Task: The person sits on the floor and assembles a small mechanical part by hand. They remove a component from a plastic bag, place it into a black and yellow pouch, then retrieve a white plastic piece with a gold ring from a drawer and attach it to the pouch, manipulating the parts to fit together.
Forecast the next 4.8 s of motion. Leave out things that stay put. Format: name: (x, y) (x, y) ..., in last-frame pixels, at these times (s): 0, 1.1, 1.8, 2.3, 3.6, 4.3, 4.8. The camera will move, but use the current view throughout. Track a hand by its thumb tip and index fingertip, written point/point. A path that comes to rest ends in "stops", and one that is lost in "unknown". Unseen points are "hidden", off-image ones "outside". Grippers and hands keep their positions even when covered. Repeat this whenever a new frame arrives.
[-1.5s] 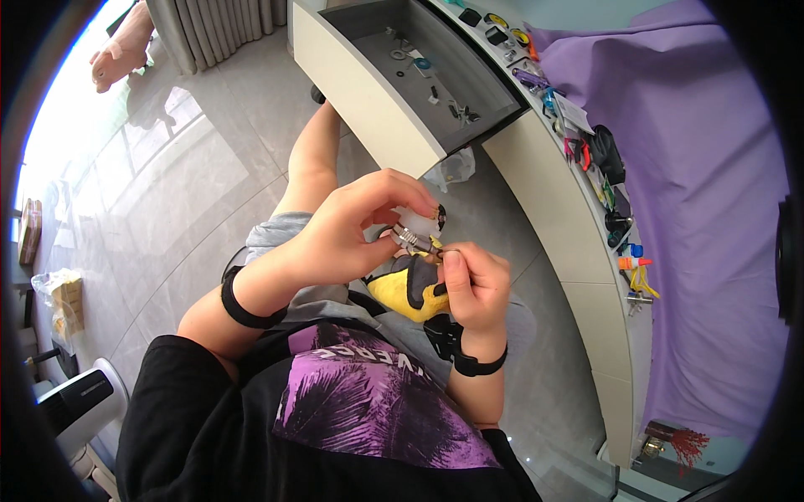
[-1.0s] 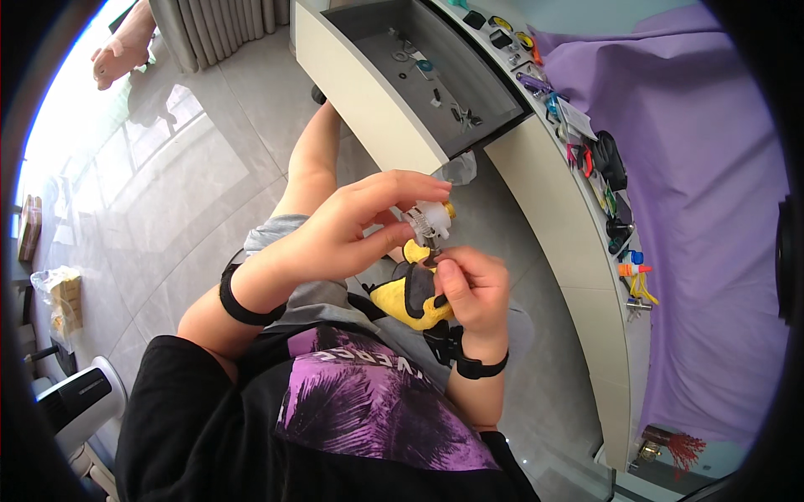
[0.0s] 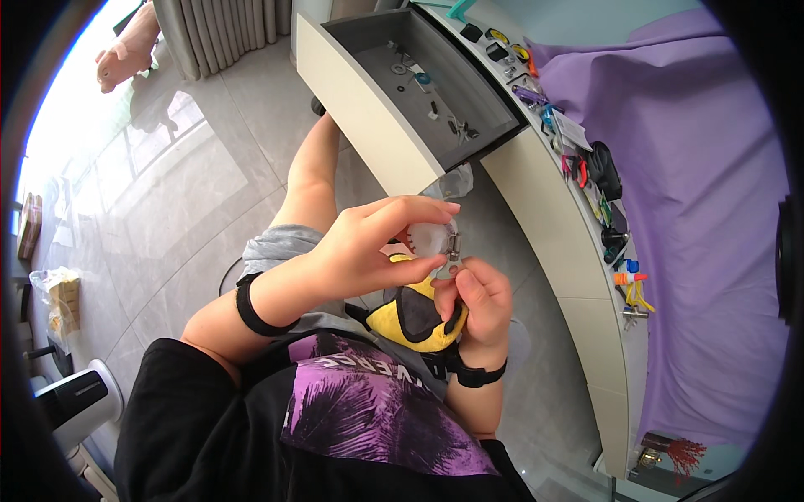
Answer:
yellow and black cloth pouch: (416, 315) (406, 295) (408, 312) (409, 310) (430, 278) (407, 297) (411, 302)
left hand: (439, 259)/(448, 214) (421, 246)/(437, 210) (424, 264)/(447, 224) (417, 241)/(441, 223) (416, 241)/(426, 224) (393, 254)/(435, 223) (401, 248)/(405, 229)
right hand: (460, 277)/(442, 285) (433, 256)/(444, 243) (465, 265)/(448, 269) (445, 267)/(449, 251) (447, 259)/(470, 240) (426, 263)/(427, 254) (438, 260)/(438, 255)

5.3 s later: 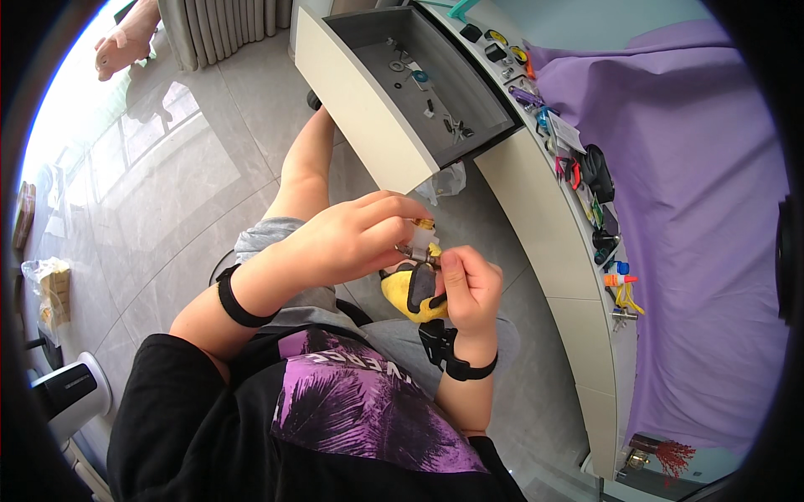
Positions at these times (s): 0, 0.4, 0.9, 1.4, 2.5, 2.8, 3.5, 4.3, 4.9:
white plastic part with gold ring and metal clip: (422, 241) (423, 229) (425, 242) (416, 239) (416, 238) (395, 230) (388, 230) (369, 238) (489, 219)
yellow and black cloth pouch: (413, 291) (399, 297) (412, 292) (409, 285) (417, 287) (407, 310) (469, 283) (467, 287) (463, 314)
left hand: (391, 254)/(397, 239) (395, 238)/(395, 225) (401, 243)/(410, 233) (401, 255)/(410, 229) (404, 256)/(416, 225) (378, 229)/(393, 226) (380, 239)/(398, 213) (356, 256)/(374, 224) (455, 230)/(491, 217)
right hand: (443, 253)/(437, 263) (429, 263)/(443, 237) (438, 254)/(435, 253) (426, 261)/(442, 244) (417, 258)/(436, 254) (406, 244)/(408, 248) (397, 254)/(405, 266) (382, 265)/(400, 263) (487, 243)/(483, 263)

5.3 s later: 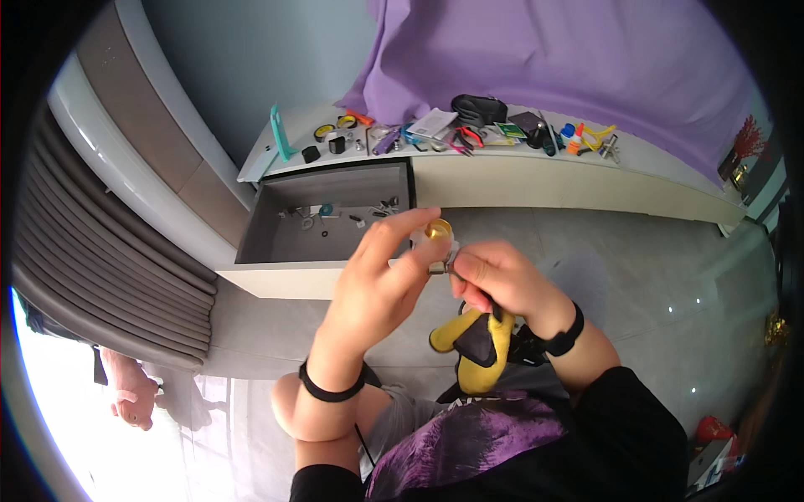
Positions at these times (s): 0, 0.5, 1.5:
white plastic part with gold ring and metal clip: (437, 243) (399, 243) (387, 274)
yellow and black cloth pouch: (477, 346) (442, 249) (436, 306)
left hand: (420, 265)/(442, 234) (399, 239)/(393, 226) (403, 293)/(386, 255)
right hand: (455, 261)/(458, 292) (414, 264)/(423, 261) (406, 271)/(411, 264)

